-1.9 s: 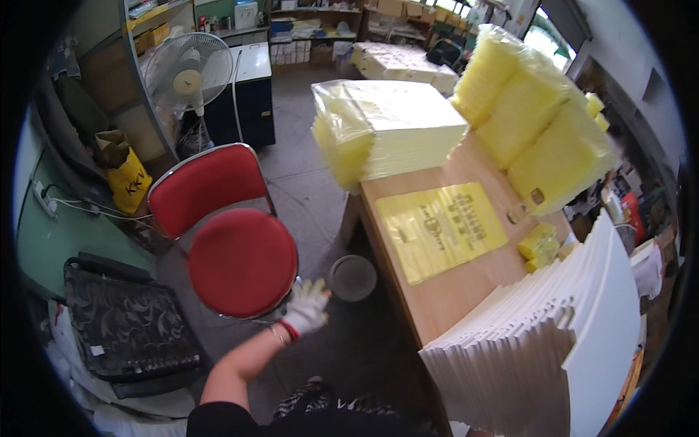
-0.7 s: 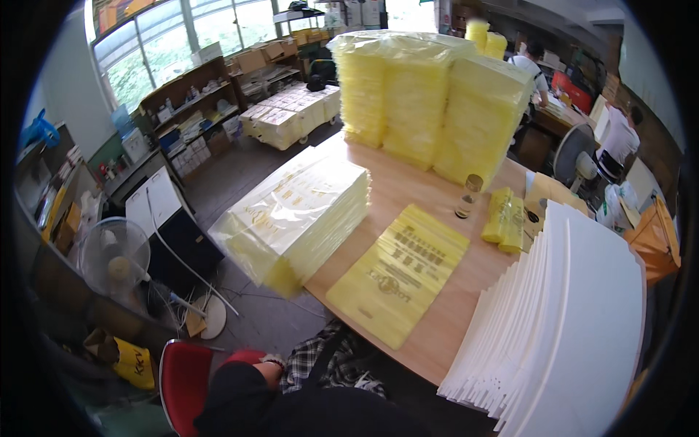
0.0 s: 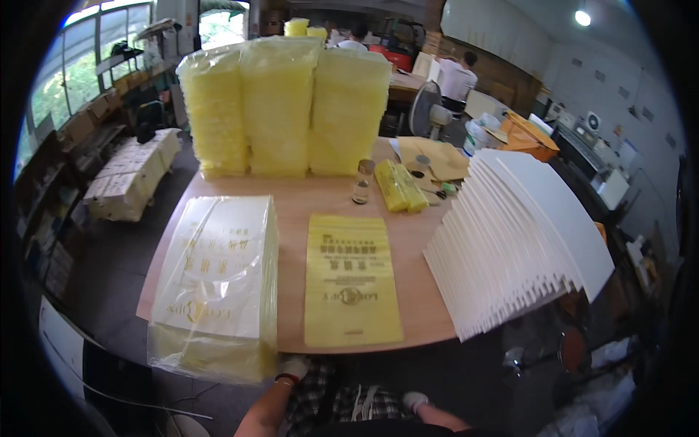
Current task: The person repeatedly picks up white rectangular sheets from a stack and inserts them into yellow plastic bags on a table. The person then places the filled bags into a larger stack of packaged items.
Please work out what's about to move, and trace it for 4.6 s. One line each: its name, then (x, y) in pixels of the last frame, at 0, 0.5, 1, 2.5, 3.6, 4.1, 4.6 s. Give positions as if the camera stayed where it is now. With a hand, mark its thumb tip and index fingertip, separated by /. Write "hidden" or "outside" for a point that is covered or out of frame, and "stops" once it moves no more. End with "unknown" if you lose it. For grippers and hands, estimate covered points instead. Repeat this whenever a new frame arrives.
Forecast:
yellow printed plastic bag: (351, 279) (351, 279) (351, 279) (351, 279) (353, 282) (353, 280) (366, 284)
left hand: (310, 361)/(304, 350) (295, 376)/(292, 374) (297, 373)/(294, 370) (332, 373)/(332, 367) (357, 328)/(356, 325) (364, 299)/(369, 290) (378, 324)/(381, 303)
right hand: (400, 399)/(403, 399) (408, 410)/(410, 403) (325, 375)/(328, 358) (375, 384)/(374, 377) (364, 330)/(360, 332) (357, 332)/(361, 318) (545, 322)/(562, 316)

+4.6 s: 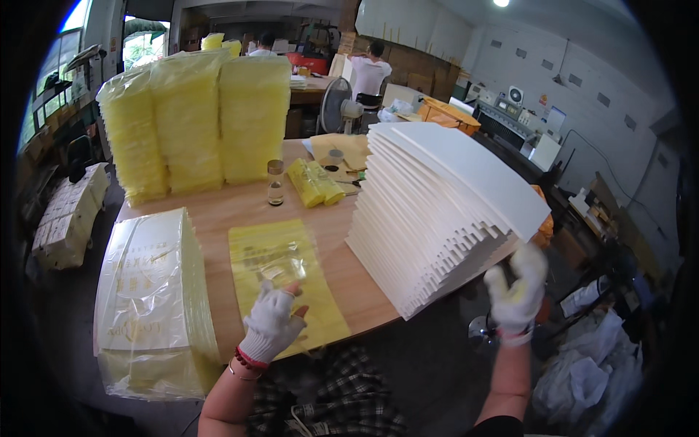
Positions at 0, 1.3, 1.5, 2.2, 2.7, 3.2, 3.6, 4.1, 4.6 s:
yellow printed plastic bag: (280, 273) (267, 291) (266, 285) (279, 283) (283, 287) (299, 358) (301, 336) (147, 295) (141, 295)
white rectangular sheets: (475, 169) (416, 300) (421, 298) (311, 345) (306, 368) (301, 361) (300, 329) (143, 275) (141, 277)
left hand: (299, 312)/(295, 289) (378, 399)/(382, 358) (292, 310)/(285, 294) (317, 345)/(318, 328) (259, 349)/(255, 346) (282, 425)/(281, 415) (289, 391)/(289, 388) (104, 350)/(102, 347) (294, 363)/(291, 357)
right hand: (479, 276)/(496, 264) (387, 360)/(394, 345) (398, 361)/(404, 348) (336, 328)/(355, 305) (346, 339)/(345, 322) (359, 424)/(347, 411) (351, 369)/(342, 365) (188, 367)/(184, 367) (312, 387)/(309, 386)

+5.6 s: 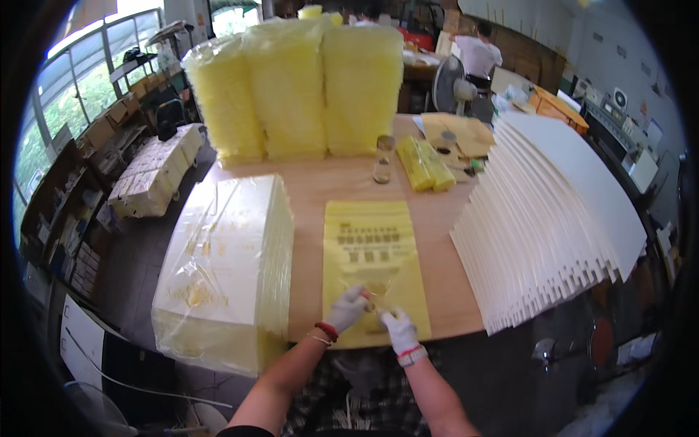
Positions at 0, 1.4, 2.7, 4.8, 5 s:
yellow printed plastic bag: (372, 268) (364, 316) (364, 264) (273, 277) (226, 265)
white rectangular sheets: (590, 184) (586, 177) (435, 334) (276, 255) (228, 241)
left hand: (364, 295)/(363, 295) (514, 371)/(530, 334) (383, 286)/(392, 279) (235, 373)/(239, 377) (160, 327)/(168, 328)
right hand: (378, 317)/(386, 315) (635, 260)/(635, 246) (447, 380)/(452, 368) (347, 351)/(341, 335) (291, 342)/(282, 331)

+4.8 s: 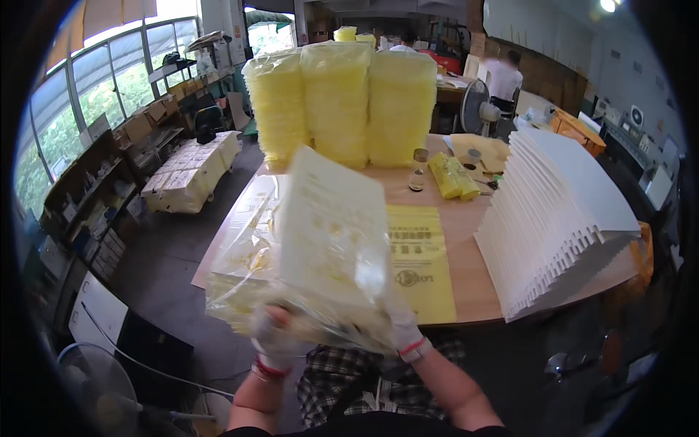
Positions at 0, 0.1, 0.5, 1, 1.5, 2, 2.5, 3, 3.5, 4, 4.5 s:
yellow printed plastic bag: (331, 249) (290, 237) (276, 240) stops
white rectangular sheets: (335, 232) (293, 218) (281, 226) stops
yellow printed plastic bag: (418, 262) (418, 262) (418, 262) (405, 252) (412, 245) (412, 245) (422, 247) (407, 260) (407, 260) (400, 250) (402, 248)
white rectangular sheets: (584, 177) (584, 177) (584, 177) (584, 177) (584, 177) (584, 177) (583, 176) (609, 219) (549, 250) (522, 298) (431, 298)
left hand: (297, 319)/(299, 322) (223, 281)/(231, 282) (270, 339)/(270, 341) (408, 313)/(404, 309) (391, 264)/(392, 266) (416, 272)/(416, 256) (436, 299)/(442, 284) (540, 270)/(552, 265) (486, 339)/(494, 273) (425, 280)/(424, 269) (452, 312)/(452, 297)
right hand: (386, 321)/(381, 308) (341, 305)/(332, 298) (337, 346)/(330, 344) (417, 350)/(413, 350) (430, 308)/(437, 304) (401, 315)/(407, 303) (592, 232)/(610, 187) (568, 271)/(571, 252) (566, 305)/(559, 286) (490, 351)/(496, 347) (442, 322)/(455, 303)

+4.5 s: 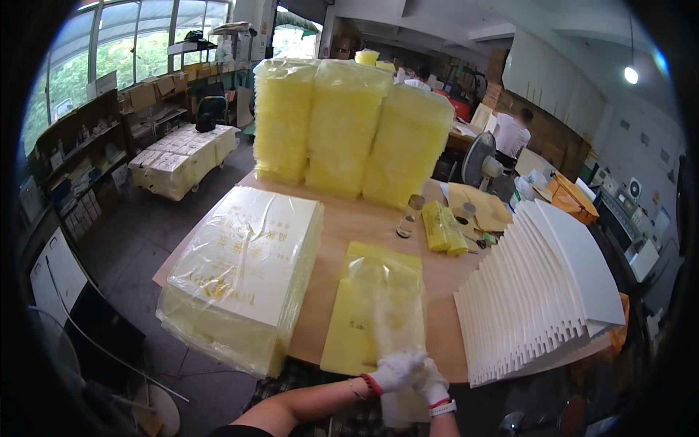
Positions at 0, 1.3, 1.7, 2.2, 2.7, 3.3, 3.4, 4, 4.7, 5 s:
yellow printed plastic bag: (382, 304) (357, 332) (357, 335) (366, 341) (365, 341) (348, 386) (358, 363) (290, 283) (240, 261) (240, 261)
white rectangular sheets: (399, 350) (344, 375) (343, 376) (347, 384) (348, 390) (347, 386) (360, 354) (299, 264) (248, 248) (248, 248)
left hand: (419, 372)/(422, 357) (340, 386)/(340, 368) (352, 396)/(351, 392) (361, 397)/(359, 395) (310, 378)/(309, 372) (291, 436)/(298, 427) (282, 407)/(284, 406) (218, 346)/(223, 354) (311, 391)/(311, 389) (371, 361)/(368, 356)
right hand: (406, 377)/(423, 360) (398, 343)/(405, 341) (390, 313)/(392, 316) (376, 398)/(401, 374) (387, 410)/(403, 387) outside (387, 436)/(391, 418) (340, 347)/(337, 334) (338, 409)/(334, 405) (378, 405)/(374, 400)

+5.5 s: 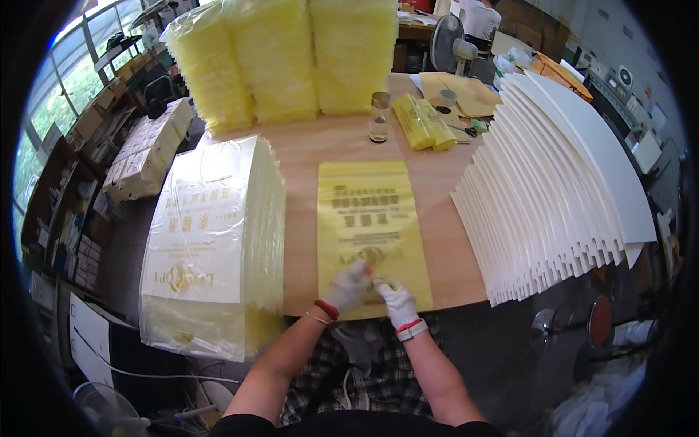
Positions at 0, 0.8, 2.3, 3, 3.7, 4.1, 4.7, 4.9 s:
yellow printed plastic bag: (371, 233) (356, 254) (346, 263) (359, 249) (362, 246) (359, 267) (362, 277) (365, 292)
white rectangular sheets: (601, 151) (601, 151) (539, 257) (415, 296) (368, 328) (363, 335) (368, 337) (369, 334)
left hand: (369, 274)/(367, 273) (366, 272)/(357, 249) (435, 375)/(450, 339) (432, 320)/(436, 302) (316, 307)/(316, 304) (312, 331)/(307, 329) (318, 335)/(315, 334) (318, 333)/(312, 332)
right hand: (375, 288)/(380, 285) (436, 334)/(435, 321) (474, 353)/(493, 330) (421, 321)/(425, 304) (418, 320)/(427, 283) (415, 340)/(422, 307) (419, 345)/(429, 314) (418, 341)/(431, 315)

